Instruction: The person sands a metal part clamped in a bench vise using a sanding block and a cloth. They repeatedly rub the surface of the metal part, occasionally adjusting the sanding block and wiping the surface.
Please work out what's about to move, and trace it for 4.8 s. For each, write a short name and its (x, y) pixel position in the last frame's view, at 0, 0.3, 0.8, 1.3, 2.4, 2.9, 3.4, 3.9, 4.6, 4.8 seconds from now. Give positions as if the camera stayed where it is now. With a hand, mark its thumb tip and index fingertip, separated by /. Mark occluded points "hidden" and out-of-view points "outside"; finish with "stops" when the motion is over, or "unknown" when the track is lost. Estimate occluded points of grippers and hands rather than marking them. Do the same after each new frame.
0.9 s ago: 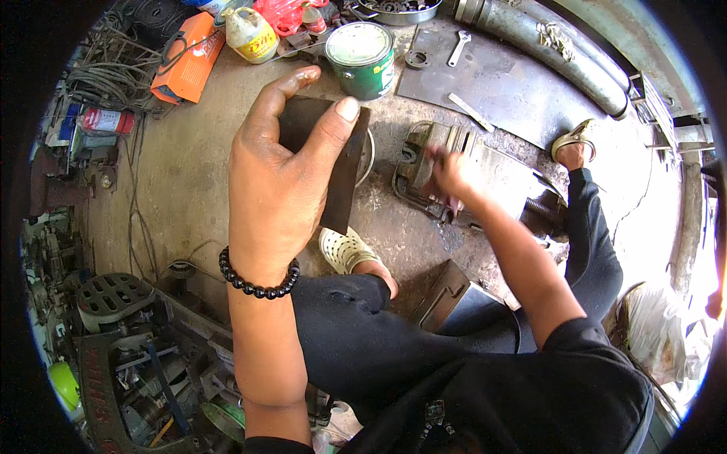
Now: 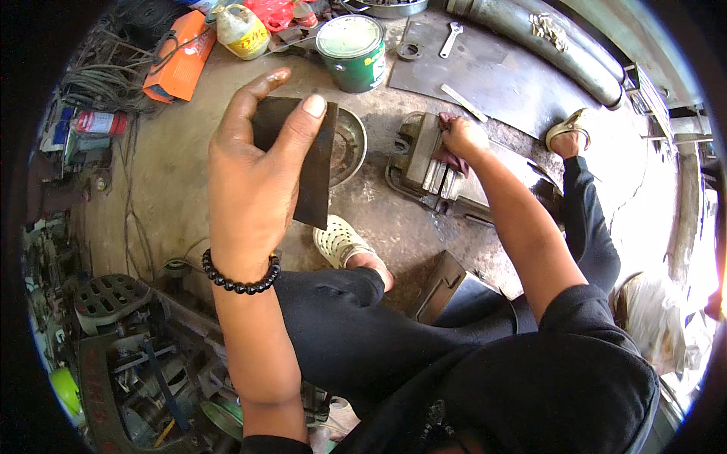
dark rectangular metal plate: (304, 157) (305, 144) (320, 148) (356, 142) (352, 177) (380, 153) (362, 176) (407, 144) (474, 80) (498, 107)
reddish-brown sandpaper: (452, 153) (425, 236) (466, 155) (462, 191) (481, 173) (490, 186) (500, 195) (458, 246) (470, 253) (482, 243)
left hand: (320, 102)/(290, 80) (323, 86)/(293, 67) (343, 94)/(306, 71) (387, 88)/(348, 59) (353, 131)/(321, 84) (388, 105)/(354, 63) (374, 120)/(340, 83) (444, 97)/(407, 60) (537, 26)/outside (531, 66)/(511, 29)
right hand: (442, 134)/(448, 131) (424, 211)/(428, 205) (463, 150)/(469, 143) (464, 193)/(466, 178) (487, 160)/(503, 148) (485, 201)/(489, 178) (495, 201)/(509, 180) (463, 220)/(460, 199) (481, 224)/(480, 206) (501, 217)/(501, 201)

